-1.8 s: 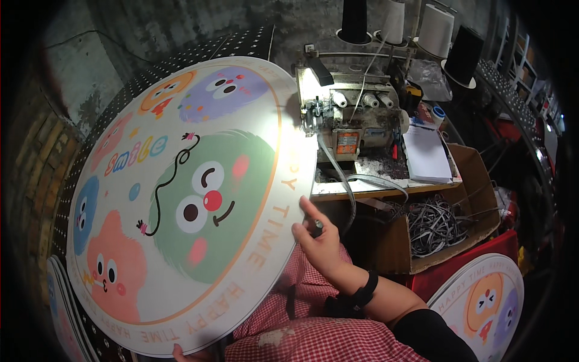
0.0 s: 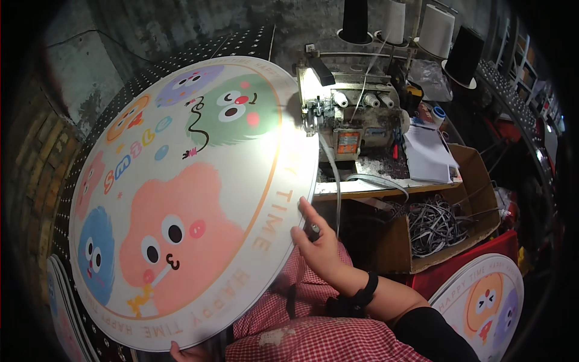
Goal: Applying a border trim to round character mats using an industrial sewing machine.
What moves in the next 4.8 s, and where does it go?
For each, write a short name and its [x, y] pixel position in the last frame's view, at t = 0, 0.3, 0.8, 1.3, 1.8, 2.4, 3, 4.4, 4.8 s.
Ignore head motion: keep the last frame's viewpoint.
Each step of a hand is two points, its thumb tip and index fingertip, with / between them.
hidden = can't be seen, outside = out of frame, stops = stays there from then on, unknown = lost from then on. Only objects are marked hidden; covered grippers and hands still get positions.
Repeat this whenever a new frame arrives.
small dark thread snips: [313, 231] [310, 233] [299, 250] [308, 235] [313, 225] [308, 238] [304, 248] [297, 252] [301, 247]
left hand: [175, 340]/[175, 328] [178, 340]/[175, 330] [191, 339]/[187, 331] [176, 343]/[177, 331] [176, 341]/[178, 328] [178, 341]/[181, 327] [189, 340]/[192, 330] [176, 340]/[179, 329] [185, 342]/[185, 330]
right hand: [292, 233]/[302, 202] [290, 235]/[297, 207] [284, 247]/[286, 220] [288, 234]/[291, 210] [294, 224]/[299, 202] [287, 240]/[292, 211] [286, 247]/[291, 217] [281, 251]/[287, 219] [287, 245]/[295, 213]

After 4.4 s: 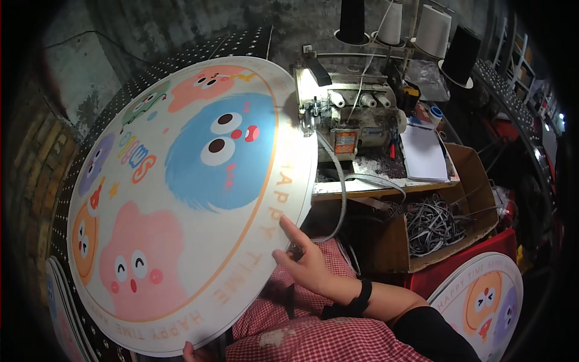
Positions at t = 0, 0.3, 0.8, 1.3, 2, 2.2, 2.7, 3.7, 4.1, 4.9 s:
small dark thread snips: [294, 252] [298, 247] [306, 238] [311, 230] [308, 234] [298, 251] [307, 233] [303, 241] [299, 249] [317, 198]
left hand: [176, 342]/[178, 331] [185, 343]/[184, 332] [185, 343]/[188, 331] [175, 345]/[175, 332] [180, 340]/[185, 328] [181, 338]/[186, 326] [181, 337]/[184, 325] [182, 339]/[183, 327] [189, 337]/[191, 331] [190, 333]/[202, 327]
right hand: [278, 251]/[283, 219] [283, 245]/[291, 213] [287, 239]/[294, 209] [292, 232]/[301, 202] [289, 239]/[295, 209] [287, 244]/[292, 214] [289, 234]/[293, 207] [286, 241]/[291, 215] [285, 245]/[291, 216] [299, 201]/[303, 179]

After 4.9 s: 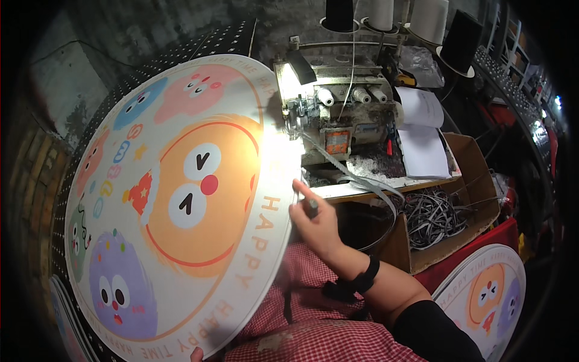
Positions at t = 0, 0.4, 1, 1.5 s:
round cartoon character mat: [178, 205] [183, 195] [183, 187] [168, 177]
small dark thread snips: [310, 207] [308, 207] [309, 184] [274, 180]
left hand: [193, 343]/[204, 336] [196, 332]/[204, 322] [200, 313]/[203, 298] [163, 297]/[160, 279]
right hand: [291, 212]/[294, 187] [288, 208]/[292, 182] [286, 182]/[295, 159] [251, 179]/[265, 158]

